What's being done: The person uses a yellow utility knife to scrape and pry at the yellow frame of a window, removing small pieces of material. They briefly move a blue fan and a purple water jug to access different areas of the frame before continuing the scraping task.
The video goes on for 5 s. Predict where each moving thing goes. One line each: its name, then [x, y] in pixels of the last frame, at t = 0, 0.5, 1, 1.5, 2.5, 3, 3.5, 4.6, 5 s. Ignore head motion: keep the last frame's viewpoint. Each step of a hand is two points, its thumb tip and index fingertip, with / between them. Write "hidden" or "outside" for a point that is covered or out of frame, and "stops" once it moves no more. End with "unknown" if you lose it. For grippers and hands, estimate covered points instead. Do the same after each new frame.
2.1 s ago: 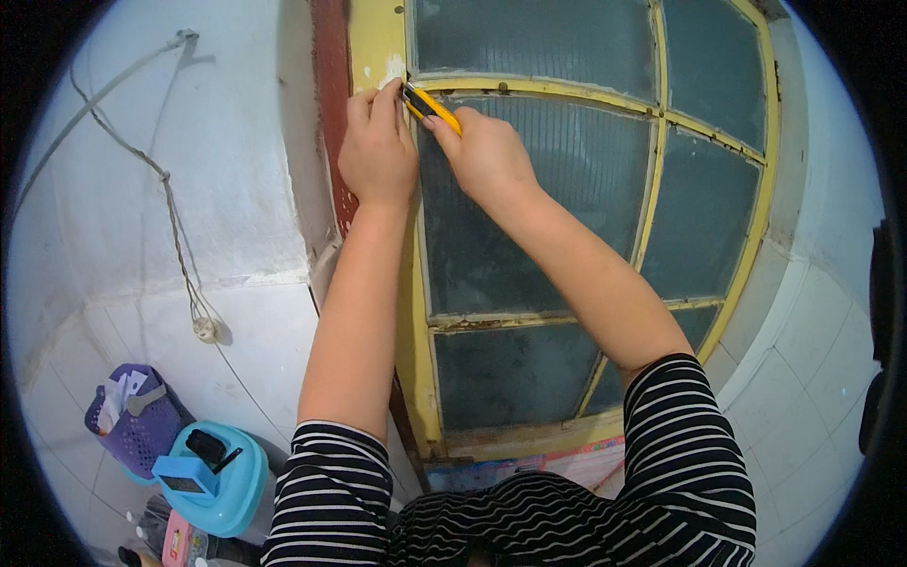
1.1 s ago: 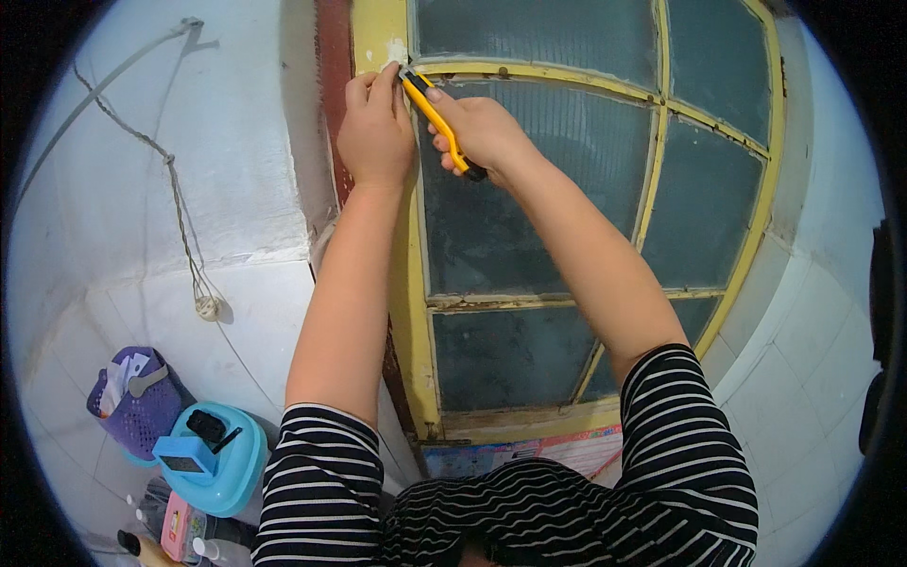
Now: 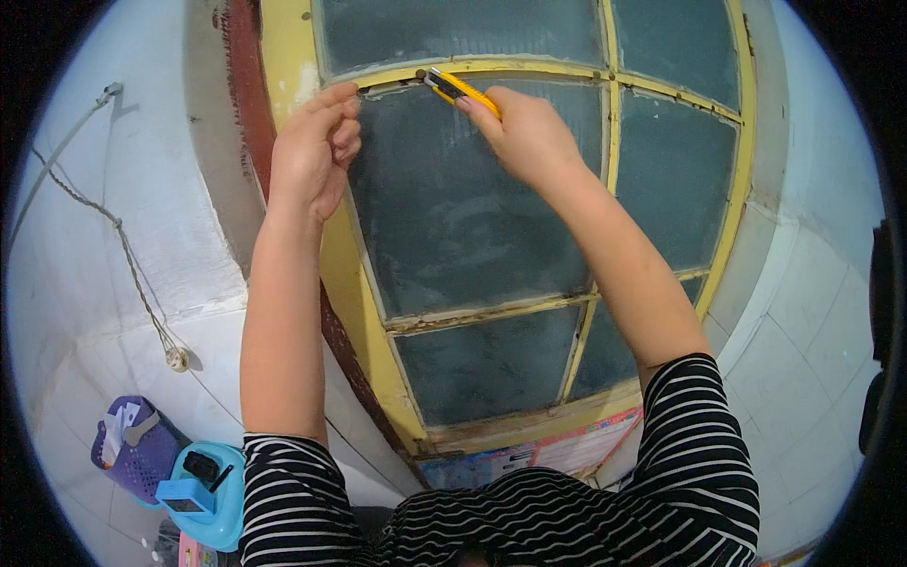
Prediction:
yellow utility knife: [472, 96] [476, 126] [474, 86] [476, 109] [481, 108] [514, 103] [508, 95] [378, 36] [376, 38]
left hand: [340, 101]/[353, 90] [401, 79]/[426, 92] [401, 56]/[438, 90] [396, 56]/[432, 96] [412, 54]/[413, 93] [419, 81]/[406, 100] [338, 83]/[345, 85] [283, 69]/[305, 65] [287, 68]/[308, 63]
right hand: [459, 104]/[488, 124] [456, 91]/[472, 137] [462, 92]/[494, 106] [456, 91]/[490, 126] [455, 87]/[490, 122] [503, 94]/[527, 126] [487, 75]/[509, 110] [347, 19]/[377, 40] [347, 21]/[379, 40]

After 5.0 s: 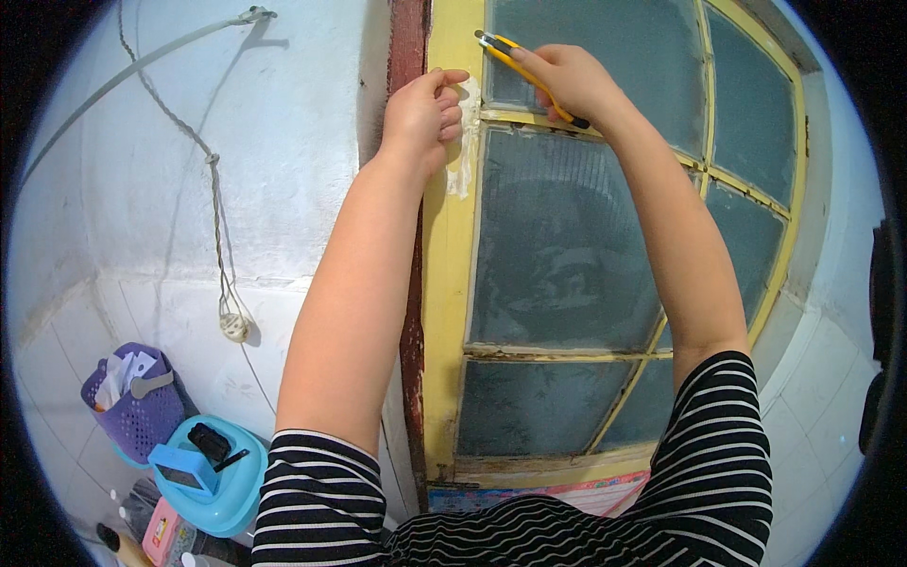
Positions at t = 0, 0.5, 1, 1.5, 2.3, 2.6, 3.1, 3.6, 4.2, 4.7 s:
yellow utility knife: [531, 78] [521, 62] [526, 81] [504, 56] [517, 73] [526, 87] [584, 102] [678, 196] [707, 332] [579, 466]
left hand: [445, 73]/[464, 76] [448, 73]/[469, 76] [446, 74]/[467, 76] [458, 44]/[448, 38] [475, 36]/[468, 21] [483, 37]/[467, 36] [486, 37]/[458, 63] [455, 26]/[431, 60] [500, 408]/[495, 436] [467, 501]/[471, 511]
right hand: [514, 52]/[529, 80] [503, 67]/[537, 73] [493, 61]/[517, 91] [498, 74]/[529, 75] [484, 45]/[502, 81] [494, 60]/[511, 93] [558, 82]/[569, 116] [663, 190]/[657, 213] [698, 327]/[694, 342] [575, 461]/[573, 472]

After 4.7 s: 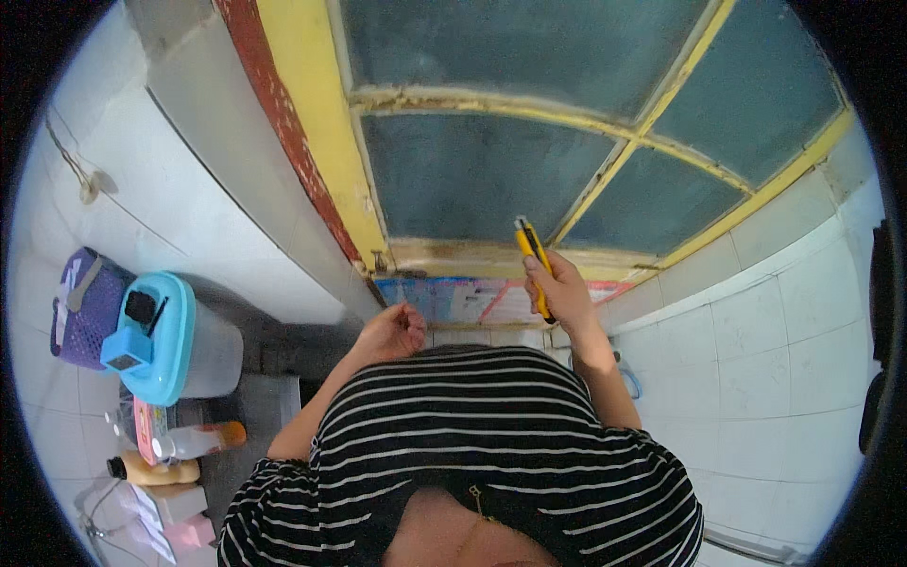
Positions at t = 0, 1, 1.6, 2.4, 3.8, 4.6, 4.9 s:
yellow utility knife: [536, 265] [501, 328] [507, 333] [687, 242] hidden hidden hidden
left hand: [404, 297]/[406, 311] [405, 316]/[416, 301] [415, 307]/[423, 311] [485, 261]/[490, 262] unknown
right hand: [530, 258]/[528, 271] [493, 340]/[504, 337] [497, 344]/[507, 342] [680, 244]/[684, 237] unknown

